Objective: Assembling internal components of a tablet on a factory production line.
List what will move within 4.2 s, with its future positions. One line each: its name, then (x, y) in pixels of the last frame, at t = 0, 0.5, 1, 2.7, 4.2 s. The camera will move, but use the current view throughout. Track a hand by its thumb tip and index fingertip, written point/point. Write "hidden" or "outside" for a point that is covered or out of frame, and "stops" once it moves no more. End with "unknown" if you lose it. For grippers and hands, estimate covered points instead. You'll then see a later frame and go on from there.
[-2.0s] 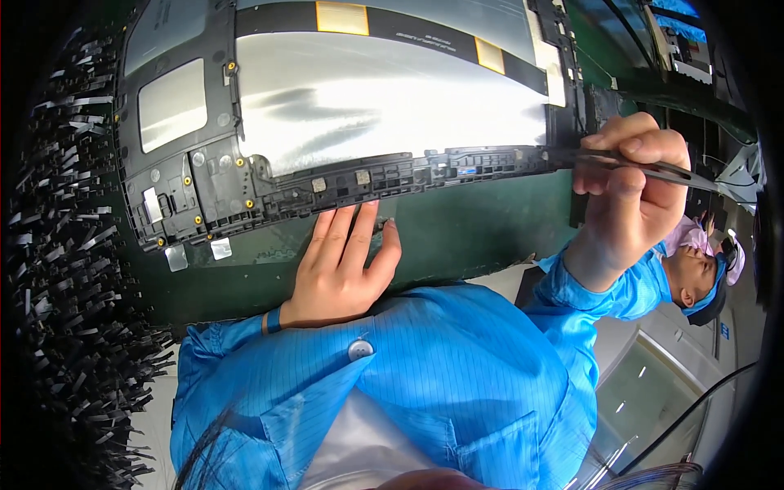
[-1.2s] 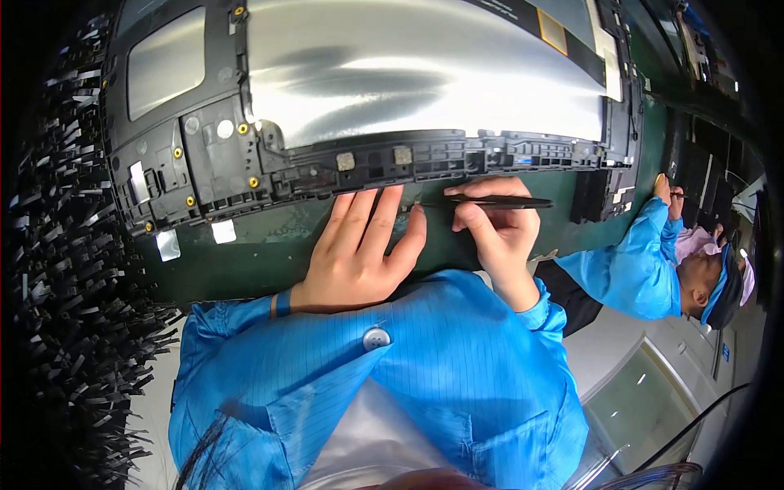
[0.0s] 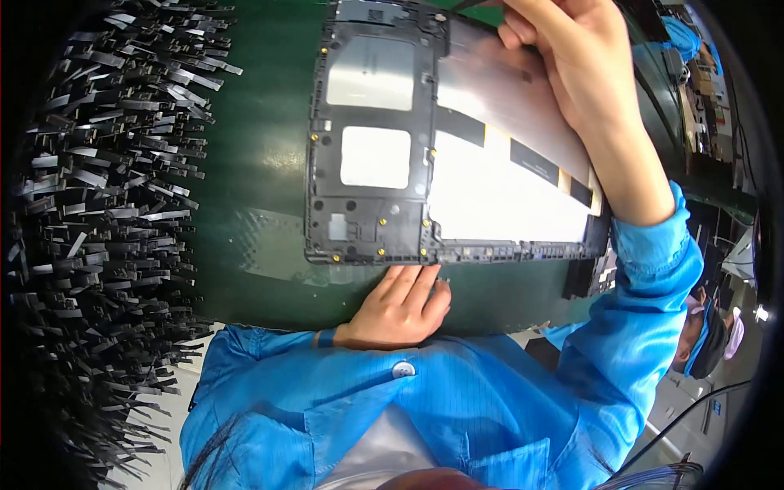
black tweezers: (472, 4) outside outside hidden (541, 296)
right hand: outside outside (600, 53)/(599, 28) outside (518, 301)/(522, 286)

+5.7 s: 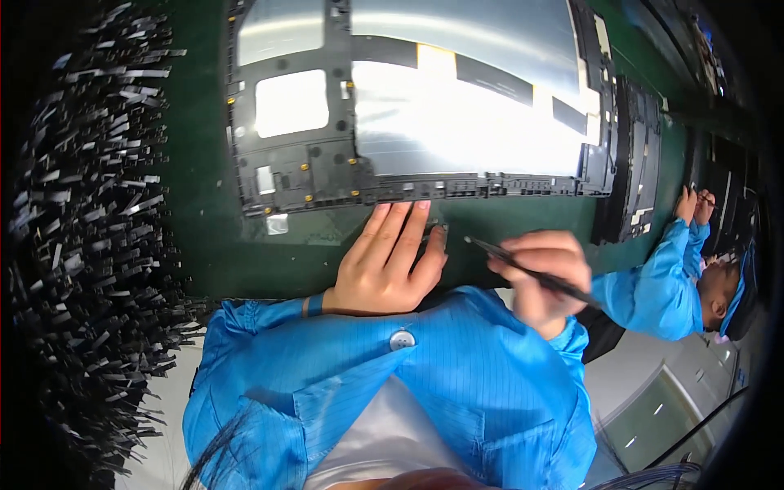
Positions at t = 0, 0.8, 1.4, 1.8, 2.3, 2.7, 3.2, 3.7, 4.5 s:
black tweezers: (537, 274) (540, 173) (518, 237) (512, 235) (566, 269) (565, 202) (529, 284) (508, 240) (640, 214)
clear plastic backing film: (325, 229) (301, 213) (334, 229) (326, 232) (330, 223) (325, 227) (325, 226) (327, 230) (333, 225)
small grey square pad: (468, 239) (438, 180) (376, 191) stops
small grey square pad: hidden hidden hidden hidden (488, 233) (432, 192) (420, 190) (414, 189) (414, 189)
left hand: (435, 251)/(435, 231) (436, 251)/(434, 235) (439, 257)/(440, 233) (435, 257)/(441, 234) (437, 255)/(434, 241) (437, 254)/(437, 245) (436, 254)/(438, 246) (437, 258)/(440, 238) (430, 253)/(432, 249)
right hand: (489, 271)/(516, 258) (483, 193)/(503, 145) (480, 247)/(494, 229) (473, 238)/(484, 224) (513, 267)/(554, 252) (520, 218)/(550, 171) (474, 262)/(519, 233) (473, 245)/(486, 228) (614, 222)/(628, 190)

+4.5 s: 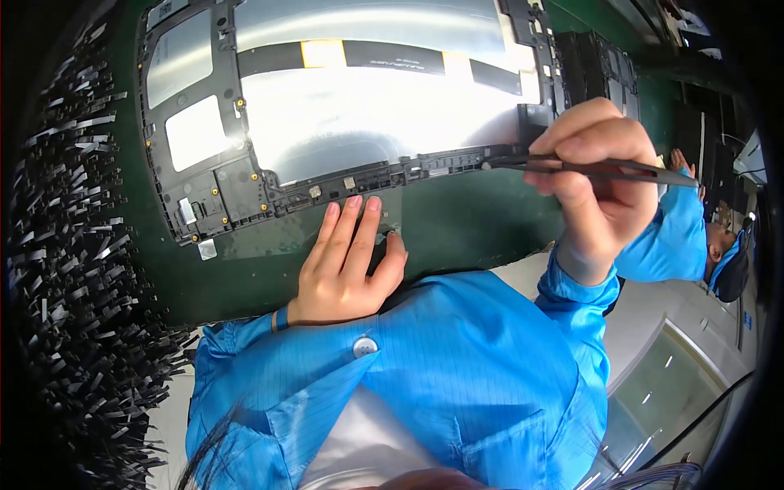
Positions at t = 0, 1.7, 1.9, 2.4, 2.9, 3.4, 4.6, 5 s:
black tweezers: (594, 169) (455, 271) (501, 266) (607, 158) (613, 160) (488, 231) (667, 62) outside
clear plastic backing film: (288, 235) (282, 245) (284, 240) (288, 238) (291, 237) (285, 238) (284, 223) (223, 225)
small grey square pad: hidden hidden (424, 238) (516, 155) (520, 150) hidden hidden hidden
right hand: (563, 183)/(576, 145) (416, 253)/(425, 240) (451, 264)/(473, 249) (579, 161)/(592, 139) (575, 162)/(591, 140) (447, 245)/(461, 224) (633, 39)/(604, 3) outside

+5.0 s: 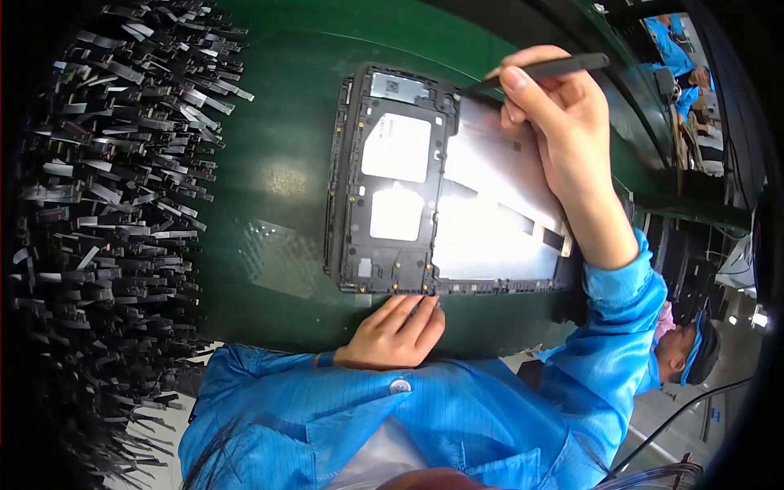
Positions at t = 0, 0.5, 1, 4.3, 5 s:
black tweezers: (539, 71) (535, 73) (586, 85) hidden hidden
clear plastic backing film: (288, 261) (288, 261) (288, 261) (377, 296) (135, 344)
left hand: (431, 321)/(434, 314) (430, 321)/(436, 311) (431, 320)/(440, 306) (290, 344)/(274, 340) (163, 362)/(158, 353)
right hand: (506, 76)/(500, 68) (506, 78)/(503, 65) (538, 79)/(541, 58) unknown

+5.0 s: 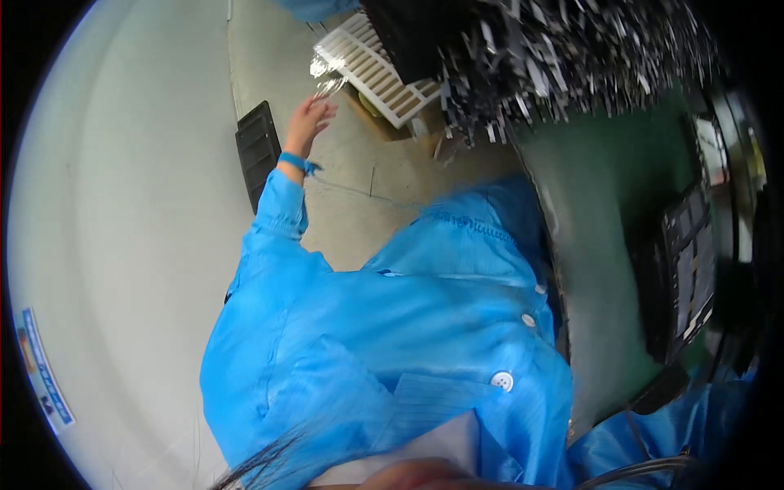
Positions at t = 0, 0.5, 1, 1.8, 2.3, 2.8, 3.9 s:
clear plastic backing film: (327, 71) (381, 71) hidden hidden hidden hidden hidden
left hand: (329, 106)/(332, 98) (375, 82)/(371, 82) (404, 91)/(405, 77) (431, 107)/(436, 98) (433, 143)/(438, 136) (414, 143)/(421, 140) (393, 149)/(393, 150)

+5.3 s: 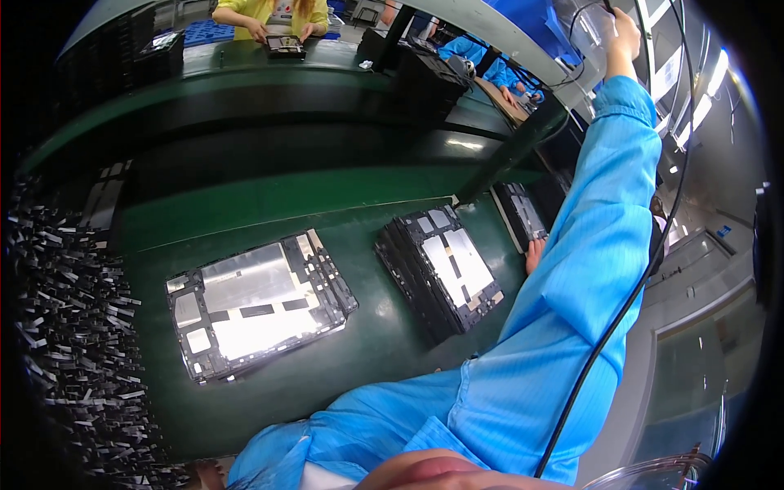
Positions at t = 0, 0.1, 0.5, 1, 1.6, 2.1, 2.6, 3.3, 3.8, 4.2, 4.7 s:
black tweezers: (610, 10) (630, 40) (673, 151) (367, 461) (432, 339) (443, 333) (319, 368) (321, 371) (320, 405) (326, 372) (283, 347)
sheet of small grey adhesive pads: hidden (604, 62) (637, 139) (260, 471) (334, 373) (340, 365) (324, 388) (319, 394) (330, 378) (325, 384) (324, 381)
small grey square pad: hidden hidden hidden hidden hidden hidden hidden hidden hidden (292, 381) (255, 359)
left hand: (212, 459)/(215, 459) (209, 453)/(210, 452) (230, 442)/(230, 434) (265, 477)/(218, 440) (265, 401)/(254, 383) (294, 421)/(297, 397) (293, 423)/(289, 394) (283, 420)/(289, 401) (290, 420)/(287, 401) (290, 418)/(292, 396) (286, 416)/(291, 395)
right hand: (609, 13)/(614, 6) (624, 39)/(629, 32) (669, 142)/(672, 137) (344, 481)/(336, 476) (413, 337)/(417, 327) (434, 333)/(440, 323) (303, 385)/(297, 367) (303, 388)/(301, 376) (305, 409)/(299, 396) (311, 392)/(316, 368) (272, 364)/(274, 343)

